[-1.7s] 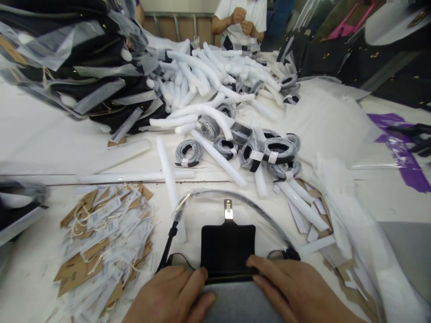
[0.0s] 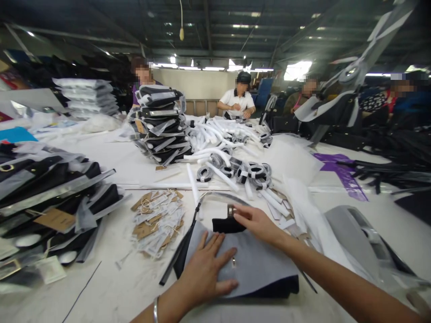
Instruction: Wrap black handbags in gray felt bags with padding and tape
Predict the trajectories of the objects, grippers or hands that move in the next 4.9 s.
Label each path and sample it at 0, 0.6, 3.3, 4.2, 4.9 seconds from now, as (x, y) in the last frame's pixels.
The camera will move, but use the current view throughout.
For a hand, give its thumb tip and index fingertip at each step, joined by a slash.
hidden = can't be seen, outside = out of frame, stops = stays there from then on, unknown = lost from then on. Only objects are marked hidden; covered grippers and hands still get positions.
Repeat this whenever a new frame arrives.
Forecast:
gray felt sheet: (237, 263) (230, 272) stops
white foam pad: hidden hidden (220, 173) (235, 265) (233, 274)
left hand: (233, 288)/(237, 250) (236, 289)/(233, 261) (238, 301)/(244, 285) (232, 301)/(245, 286) (243, 304)/(246, 271)
right hand: (234, 216)/(227, 209) (247, 267)/(229, 261) (233, 177)/(229, 175) (244, 285)/(232, 266) (239, 252)/(237, 257)

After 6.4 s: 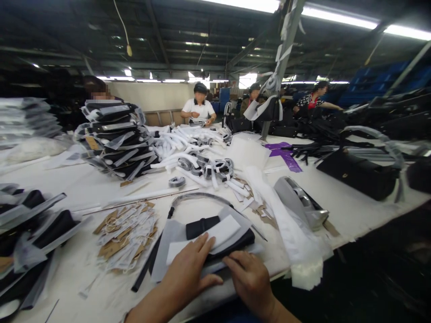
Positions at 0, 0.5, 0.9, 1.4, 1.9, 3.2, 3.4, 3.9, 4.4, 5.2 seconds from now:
black handbag: (204, 243) (204, 242) (204, 242) (204, 242) (201, 241) (193, 234) (192, 232) (187, 229) (194, 230) (191, 247)
gray felt sheet: (202, 247) (202, 246) (202, 246) (202, 246) (197, 245) (185, 237) (183, 235) (179, 232) (190, 232) (190, 251)
white foam pad: (203, 241) (204, 245) (204, 245) (204, 245) (198, 246) (182, 235) (181, 233) (175, 230) (189, 231) (189, 250)
translucent white wrapping strip: hidden hidden hidden hidden hidden (253, 229) (252, 260) (234, 275) (224, 245) (215, 217)
left hand: (211, 276)/(213, 239) (196, 263)/(217, 244) (224, 255)/(229, 239) (218, 257)/(233, 240) (213, 258)/(228, 241) (199, 243)/(207, 222) (198, 241)/(206, 221) (193, 236)/(196, 215) (202, 239)/(214, 224) (210, 260)/(217, 243)
right hand: (235, 261)/(223, 259) (241, 248)/(228, 237) (244, 247)/(231, 239) (261, 261)/(258, 245) (252, 251)/(245, 242) (267, 248)/(260, 249) (255, 245)/(251, 231) (218, 275)/(210, 249) (240, 216)/(235, 213) (202, 206)/(205, 202)

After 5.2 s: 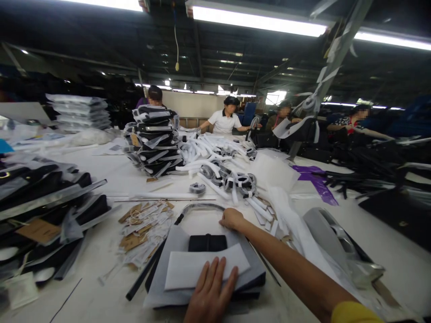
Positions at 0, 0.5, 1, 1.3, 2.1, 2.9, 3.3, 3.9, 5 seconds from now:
translucent white wrapping strip: (233, 236) (234, 237) (233, 231) (231, 226) (236, 261) (234, 251) (230, 237) (231, 231) (240, 270)
right hand: (221, 220)/(224, 217) (219, 219)/(221, 216) (224, 210)/(222, 201) (234, 239)/(230, 204) (228, 251)/(225, 252) (234, 254)/(228, 245) (225, 223)/(224, 222) (225, 214)/(226, 215) (242, 275)/(239, 277)

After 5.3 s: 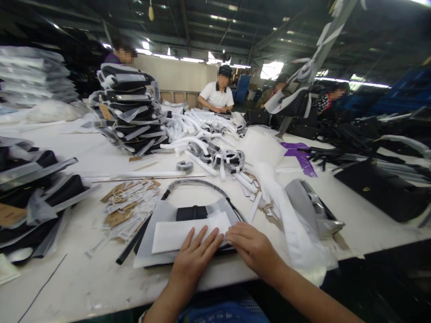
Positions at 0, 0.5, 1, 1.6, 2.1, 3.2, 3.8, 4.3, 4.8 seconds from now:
black handbag: (191, 231) (192, 227) (192, 224) (192, 224) (191, 219) (192, 222) stops
gray felt sheet: (189, 235) (189, 224) (188, 221) (188, 222) (186, 216) (189, 224) (191, 227) stops
white foam pad: (191, 234) (191, 222) (189, 219) (188, 220) (184, 215) (191, 223) (192, 227) stops
translucent white wrapping strip: (226, 244) (226, 269) (224, 252) (225, 261) (222, 253) (231, 274) (220, 225) (221, 224) (220, 215)
left hand: (209, 249)/(223, 236) (202, 236)/(220, 217) (207, 228)/(222, 211) (204, 231)/(220, 212) (204, 226)/(217, 205) (202, 237)/(220, 224) (216, 244)/(223, 232) stops
right hand: (232, 241)/(224, 241) (239, 256)/(232, 250) (227, 236)/(225, 234) (230, 248)/(227, 238) (220, 234)/(222, 224) (237, 263)/(238, 271) (229, 238)/(221, 226) (208, 209)/(204, 203) (226, 206)/(218, 202)

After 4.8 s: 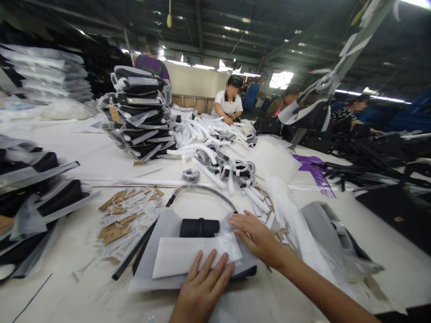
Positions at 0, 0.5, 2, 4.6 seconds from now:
translucent white wrapping strip: (229, 242) (231, 246) (232, 256) (225, 246)
right hand: (237, 233)/(227, 226) outside (226, 245)/(227, 244) (373, 233)/(368, 243)

